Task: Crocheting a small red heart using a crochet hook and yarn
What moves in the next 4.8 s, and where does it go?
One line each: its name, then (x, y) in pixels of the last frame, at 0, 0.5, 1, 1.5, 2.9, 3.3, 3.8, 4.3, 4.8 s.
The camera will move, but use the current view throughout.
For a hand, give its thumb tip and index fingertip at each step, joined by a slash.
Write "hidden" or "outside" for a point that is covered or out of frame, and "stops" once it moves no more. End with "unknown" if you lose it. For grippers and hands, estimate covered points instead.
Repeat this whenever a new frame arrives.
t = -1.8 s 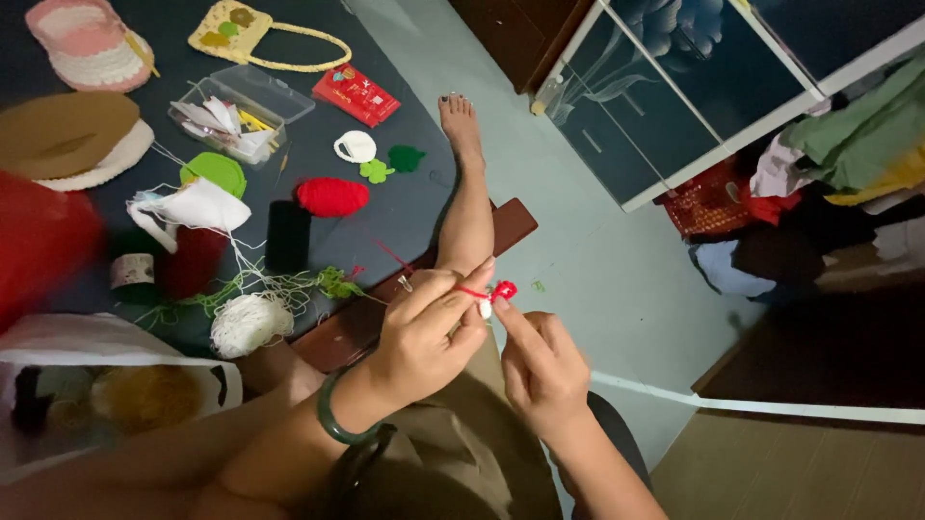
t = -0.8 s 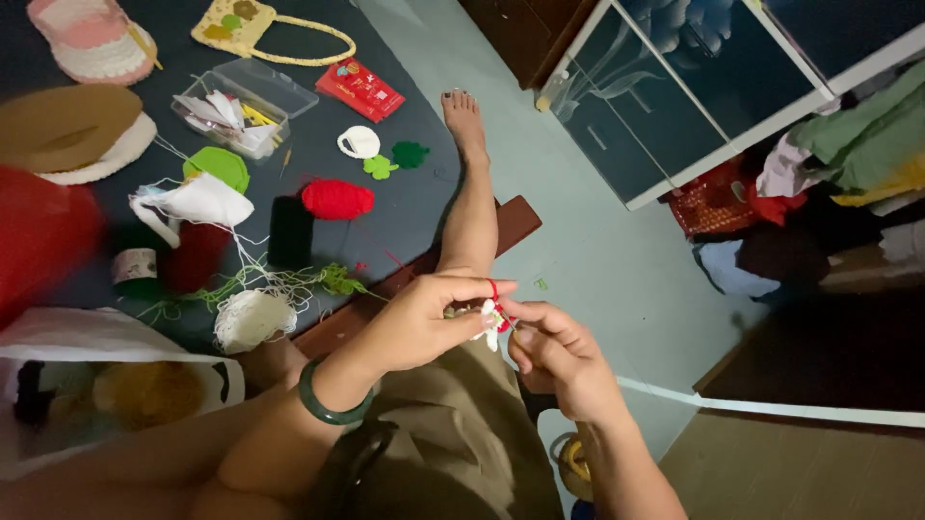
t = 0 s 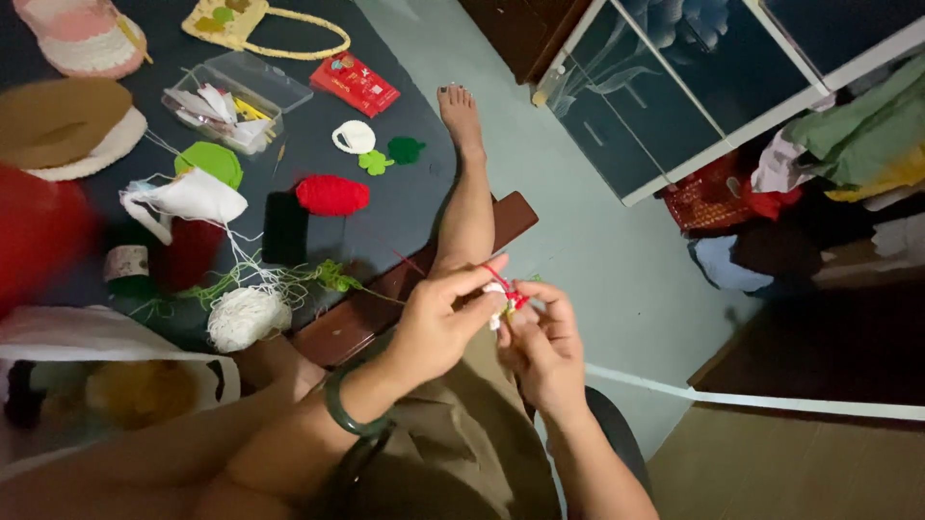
small red, white and green crochet piece: (504, 303) (500, 315) (486, 306) (487, 310) (496, 325) (493, 299) (483, 262) (478, 270) (486, 277)
yellow-handled crochet hook: hidden (530, 316) (531, 320) (527, 325) (531, 328) (519, 284) (538, 247) (510, 240) (505, 234)
left hand: (502, 301)/(508, 263) (500, 313)/(514, 267) (488, 305)/(516, 274) (490, 316)/(516, 266) (496, 327)/(508, 315) (493, 287)/(494, 291) (483, 258)/(481, 259) (471, 253)/(468, 258) (481, 266)/(479, 268)
right hand: (518, 312)/(521, 286) (532, 323)/(552, 287) (535, 326)/(552, 289) (538, 328)/(540, 289) (545, 332)/(542, 303) (520, 281)/(525, 270) (493, 267)/(498, 268) (497, 270)/(490, 264) (502, 262)/(493, 268)

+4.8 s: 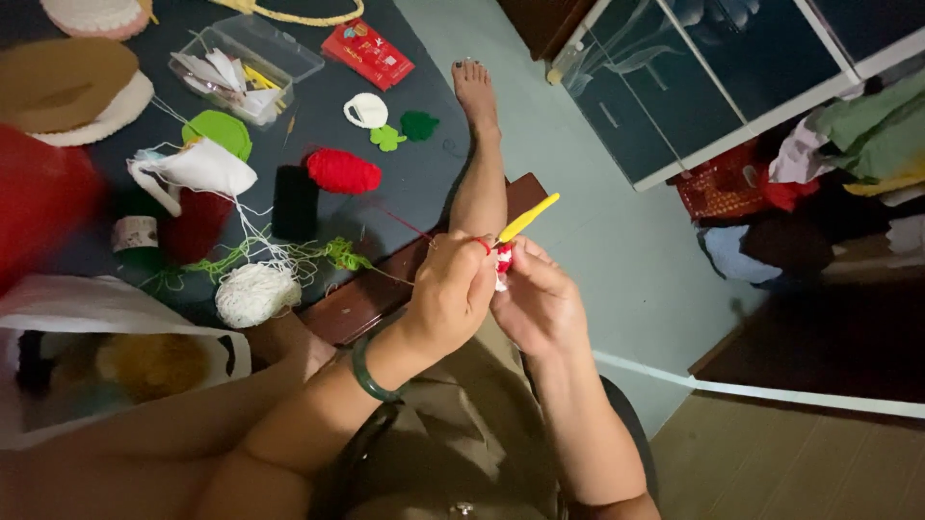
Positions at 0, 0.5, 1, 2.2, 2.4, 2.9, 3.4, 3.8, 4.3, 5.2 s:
yellow-handled crochet hook: (523, 221) (527, 225) (552, 221) (517, 276) (514, 276) (509, 276) (511, 284) hidden hidden hidden
left hand: (499, 253)/(496, 255) (493, 247)/(494, 248) (488, 235)/(495, 235) (481, 278)/(490, 257) (481, 259)/(494, 251) (491, 271)/(499, 242) (476, 265)/(503, 244) (480, 270)/(496, 266) (481, 263)/(491, 274) (499, 266)/(511, 264)
right hand: (518, 250)/(508, 255) (503, 252)/(496, 258) (532, 241)/(508, 248) (514, 282)/(509, 248) (519, 282)/(506, 252) (518, 281)/(505, 250) (522, 288)/(510, 256) (523, 295)/(503, 275) (532, 289)/(499, 270) (514, 281)/(509, 265)

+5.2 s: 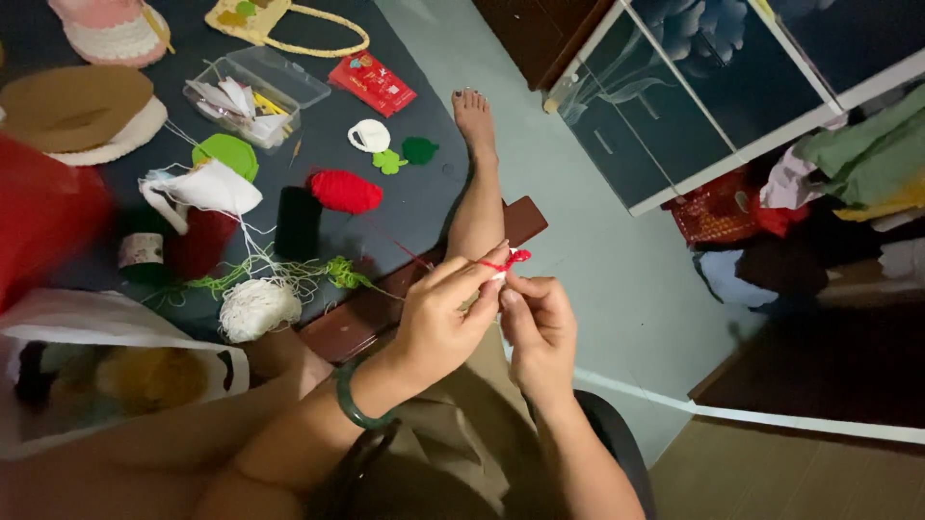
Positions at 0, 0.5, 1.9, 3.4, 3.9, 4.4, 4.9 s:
small red, white and green crochet piece: (507, 266) (493, 265) (497, 295) (501, 277) (489, 289) (481, 320) (481, 326)
yellow-handled crochet hook: hidden hidden (521, 305) (508, 290) (520, 297) (529, 316) (521, 327)
left hand: (498, 281)/(510, 279) (478, 278)/(492, 269) (480, 295)/(495, 284) (485, 254)/(489, 275) (492, 261)/(480, 274) (493, 285)/(485, 296) (499, 295)/(475, 312)
right hand: (514, 296)/(509, 280) (531, 293)/(494, 271) (523, 308)/(508, 272) (513, 296)/(530, 259) (515, 301)/(547, 264) (528, 316)/(553, 269) (527, 330)/(522, 279)

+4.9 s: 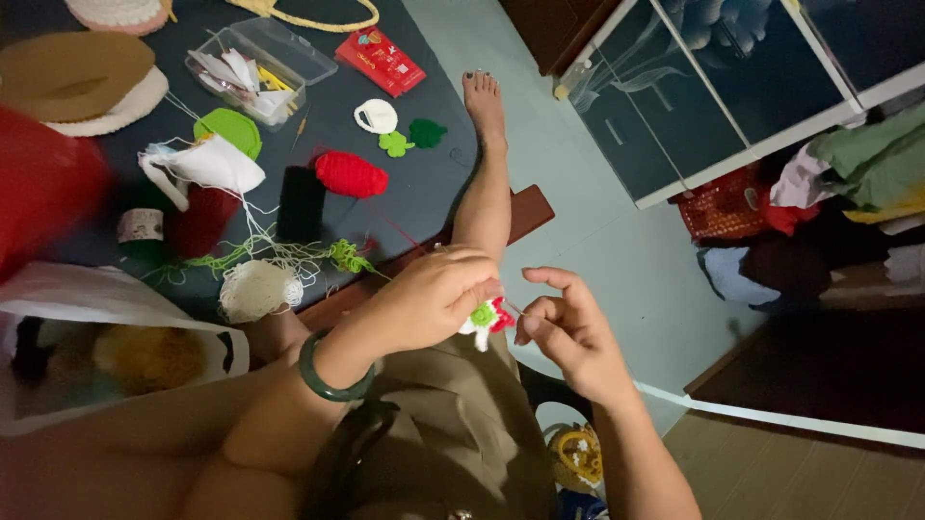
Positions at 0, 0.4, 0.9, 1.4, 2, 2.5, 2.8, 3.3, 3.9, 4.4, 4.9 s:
small red, white and green crochet piece: (486, 316) (499, 309) (501, 305) (494, 306) (489, 297) (490, 291) (495, 283) (516, 262) (503, 263) (495, 248) (510, 261)
left hand: (505, 285)/(479, 302) (499, 277)/(480, 303) (483, 300)/(490, 292) (489, 282)/(478, 293) (489, 279)/(476, 291) (486, 275)/(483, 279) (490, 271)/(484, 274) (511, 256)/(508, 247) (504, 260)/(502, 252) (498, 258)/(501, 241) (489, 252)/(495, 256)
right hand: (531, 321)/(527, 269) (525, 308)/(507, 280) (529, 311)/(502, 288) (535, 309)/(504, 288) (531, 314)/(503, 292) (530, 306)/(504, 285) (527, 299)/(503, 278) (528, 292)/(511, 269) (514, 293)/(500, 278) (504, 283)/(498, 256) (520, 286)/(504, 258)

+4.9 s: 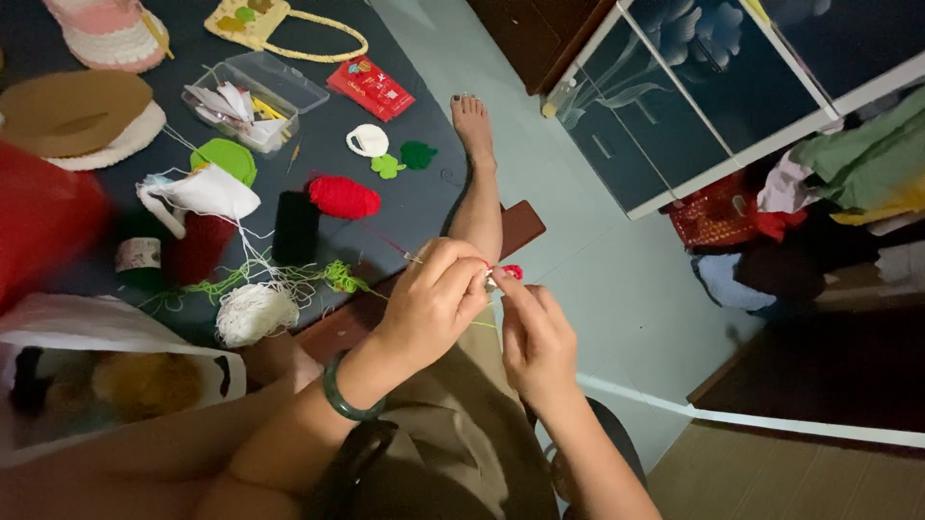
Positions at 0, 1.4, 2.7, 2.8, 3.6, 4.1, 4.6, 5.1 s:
small red, white and green crochet piece: (500, 276) (476, 336) (489, 286) (491, 287) (493, 292) (491, 305) (477, 312) (490, 315)
yellow-handled crochet hook: hidden hidden (508, 294) (508, 294) (512, 296) (515, 297) (508, 307) (516, 316)
left hand: (480, 268)/(485, 271) (472, 354)/(486, 311) (480, 283)/(489, 260) (481, 283)/(490, 263) (496, 306)/(499, 292) (494, 299)/(491, 309) (485, 300)/(479, 317) (486, 310)/(489, 318)
right hand: (511, 299)/(494, 273) (511, 349)/(484, 329) (508, 299)/(521, 272) (510, 299)/(514, 280) (521, 315)/(513, 305) (528, 312)/(520, 305) (527, 316)/(509, 318) (532, 329)/(518, 314)

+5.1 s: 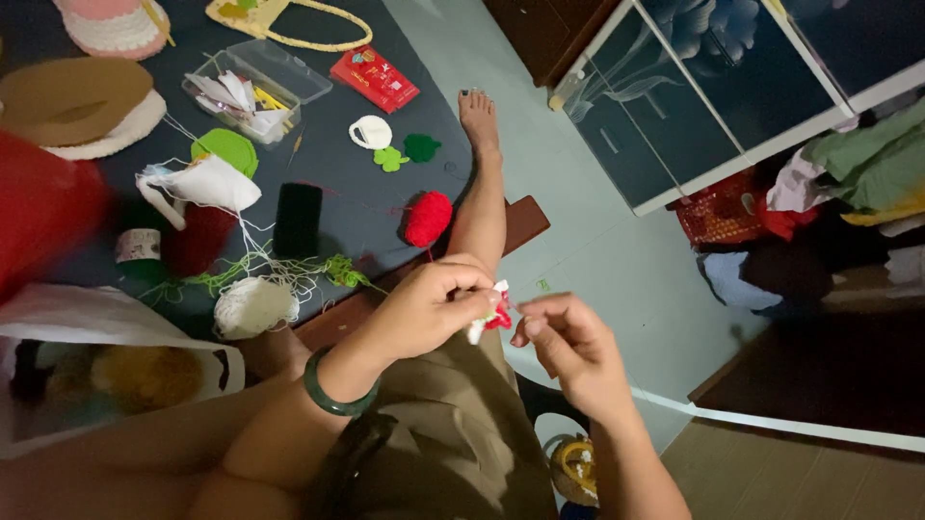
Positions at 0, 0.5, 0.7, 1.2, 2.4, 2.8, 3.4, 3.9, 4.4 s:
small red, white and green crochet piece: (493, 311) (503, 290) (499, 293) (495, 298) (492, 296) (486, 287) (528, 371) (478, 304) (480, 302)
yellow-handled crochet hook: (519, 312) (526, 304) (525, 303) (523, 304) (523, 306) (512, 290) (545, 348) (503, 295) (503, 296)
bright red yarn ball: (426, 218) (426, 218) (426, 218) (426, 218) (426, 218) (426, 218) (426, 218) (412, 204) (417, 208)
left hand: (489, 306)/(492, 314) (497, 307)/(490, 300) (492, 305)/(490, 301) (493, 313)/(491, 302) (485, 309)/(484, 306) (479, 292)/(488, 287) (468, 311)/(475, 302) (490, 298)/(483, 224) (475, 289)/(493, 243)
right hand: (535, 326)/(522, 310) (523, 308)/(510, 289) (511, 315)/(512, 306) (516, 306)/(509, 316) (526, 311)/(511, 303) (517, 299)/(502, 262) (557, 355)/(533, 336) (506, 305)/(486, 273) (503, 303)/(492, 278)

